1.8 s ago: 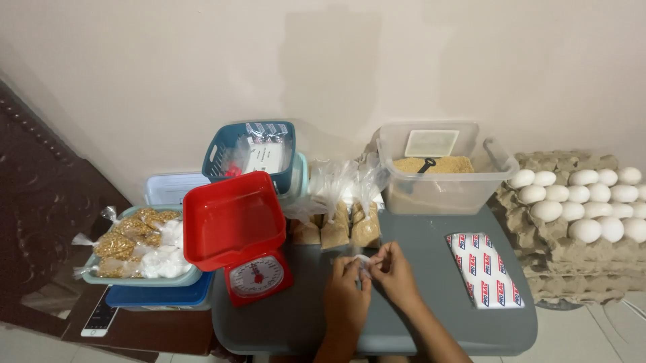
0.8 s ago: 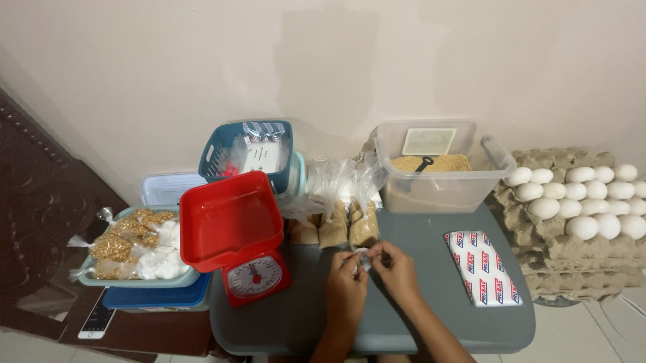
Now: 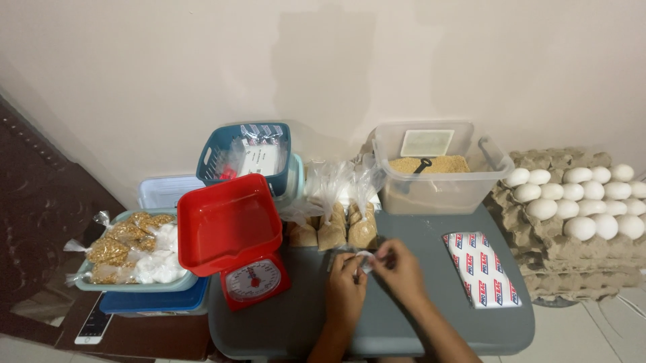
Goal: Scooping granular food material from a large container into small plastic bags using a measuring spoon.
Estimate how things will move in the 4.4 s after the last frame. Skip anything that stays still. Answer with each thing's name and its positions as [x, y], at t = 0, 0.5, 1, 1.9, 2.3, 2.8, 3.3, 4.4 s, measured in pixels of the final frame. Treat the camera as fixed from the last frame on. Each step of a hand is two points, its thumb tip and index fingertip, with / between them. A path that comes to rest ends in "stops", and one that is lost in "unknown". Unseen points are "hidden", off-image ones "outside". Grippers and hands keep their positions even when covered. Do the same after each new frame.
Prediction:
black long-handled measuring spoon: [420, 168] [419, 167] [460, 146] [415, 155] [437, 156] [436, 161] [451, 161] [449, 200]
right hand: [371, 258]/[380, 257] [420, 155]/[422, 163] [465, 130]/[468, 136] [420, 143]/[420, 152] [451, 134]/[444, 145] [447, 142]/[435, 156] [491, 145]/[475, 152] [506, 185]/[493, 193]

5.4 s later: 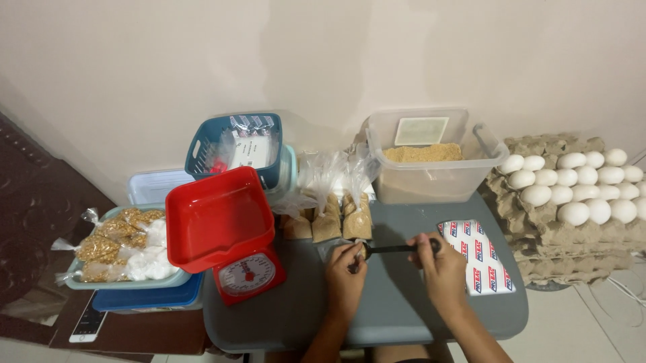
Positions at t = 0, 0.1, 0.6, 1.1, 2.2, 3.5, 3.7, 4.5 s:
small clear plastic bag: [357, 249] [359, 248] [363, 245] [356, 241] [356, 235] [361, 242] stops
black long-handled measuring spoon: [394, 249] [391, 248] [381, 244] [385, 251] [394, 245] [437, 153] [446, 152] [454, 160]
left hand: [359, 259]/[361, 243] [358, 257]/[360, 241] [366, 248]/[359, 239] [355, 247]/[354, 235] [350, 237]/[350, 225] [358, 249]/[357, 237] stops
right hand: [422, 237]/[409, 244] [415, 240]/[405, 247] [386, 244]/[390, 248] [393, 264]/[392, 260] [423, 265]/[410, 259] [452, 129]/[439, 145] [474, 133]/[457, 143] [505, 152]/[484, 157]

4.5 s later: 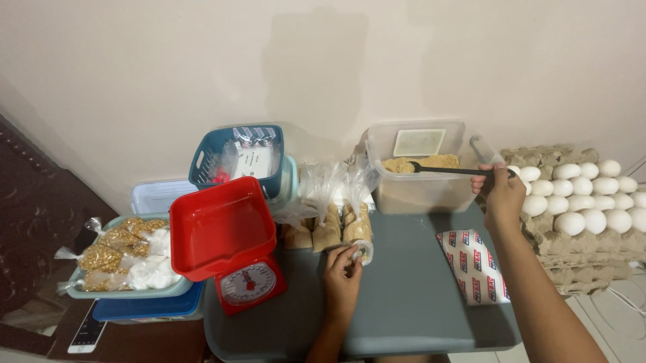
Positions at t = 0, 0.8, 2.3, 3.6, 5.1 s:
black long-handled measuring spoon: [451, 170] [432, 237] [380, 257] [442, 167] [447, 170]
left hand: [359, 259]/[358, 248] [358, 254]/[356, 243] [354, 249]/[348, 236] [358, 258]/[356, 246] [358, 259]/[355, 245]
right hand: [500, 162]/[480, 168] [484, 224]/[462, 231] [392, 275]/[384, 268] [444, 147]/[440, 164] [493, 159]/[472, 166]

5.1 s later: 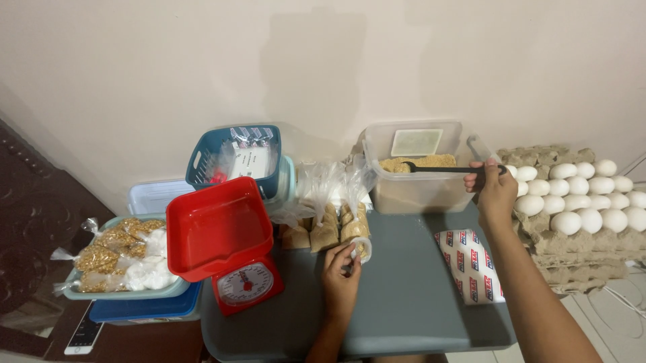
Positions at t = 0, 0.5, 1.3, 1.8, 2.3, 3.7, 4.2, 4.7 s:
black long-handled measuring spoon: [446, 169] [453, 181] [396, 247] [374, 253] [369, 260] [387, 249] [456, 164] [419, 165]
left hand: [357, 259]/[355, 245] [357, 258]/[353, 245] [363, 257]/[362, 242] [352, 252]/[349, 240] [347, 251]/[343, 238] [343, 247]/[338, 234] [349, 256]/[345, 244] [351, 259]/[348, 248]
right hand: [493, 158]/[472, 165] [509, 179]/[486, 179] [420, 237]/[411, 247] [380, 258]/[384, 256] [376, 275]/[374, 270] [411, 262]/[402, 258] [501, 154]/[481, 162] [421, 148]/[416, 163]

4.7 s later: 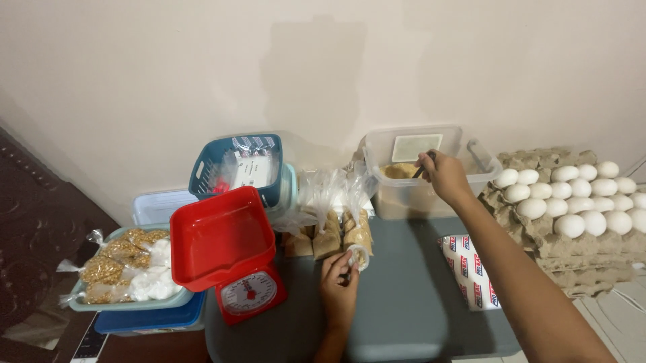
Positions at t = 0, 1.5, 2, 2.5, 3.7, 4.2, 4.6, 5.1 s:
black long-handled measuring spoon: [420, 169] [453, 172] [431, 228] [407, 247] [375, 269] [381, 270] [398, 256] [458, 165]
left hand: [355, 265]/[352, 253] [355, 265]/[352, 252] [354, 264]/[350, 252] [358, 259]/[356, 246] [351, 255]/[347, 241] [353, 257]/[350, 242] [353, 256]/[350, 242] [354, 265]/[349, 253]
right hand: [422, 152]/[417, 168] [504, 167]/[482, 171] [482, 216]/[462, 223] [444, 232]/[429, 242] [380, 288]/[376, 278] [394, 296]/[384, 285] [432, 260]/[422, 261] [492, 145]/[477, 156]

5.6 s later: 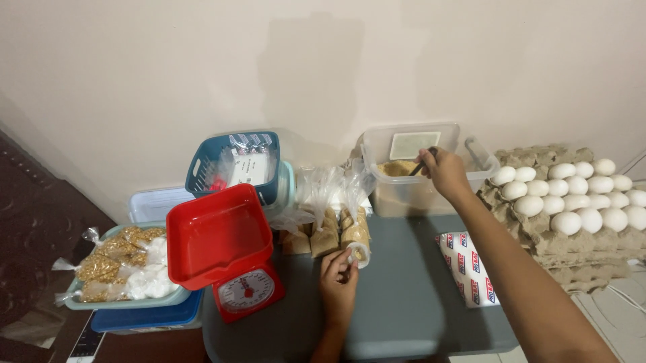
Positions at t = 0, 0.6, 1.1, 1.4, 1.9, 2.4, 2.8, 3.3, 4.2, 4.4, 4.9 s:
black long-handled measuring spoon: [419, 167] [439, 168] [444, 173] [449, 172] [426, 227] [407, 243] [372, 256] [371, 261] [399, 239] [424, 208] [439, 166]
left hand: [354, 262]/[352, 251] [354, 263]/[352, 251] [354, 263]/[351, 251] [354, 263]/[352, 250] [355, 259]/[353, 248] [360, 257]/[357, 242] [353, 258]/[349, 243] [350, 251]/[343, 239] [350, 254]/[345, 242] stops
right hand: [423, 149]/[417, 164] [470, 152]/[453, 160] [491, 166]/[471, 170] [496, 169]/[477, 171] [480, 214]/[458, 222] [444, 227]/[428, 237] [378, 264]/[381, 263] [378, 277]/[374, 269] [433, 235]/[418, 238] [472, 201]/[452, 206] [456, 145]/[447, 155]

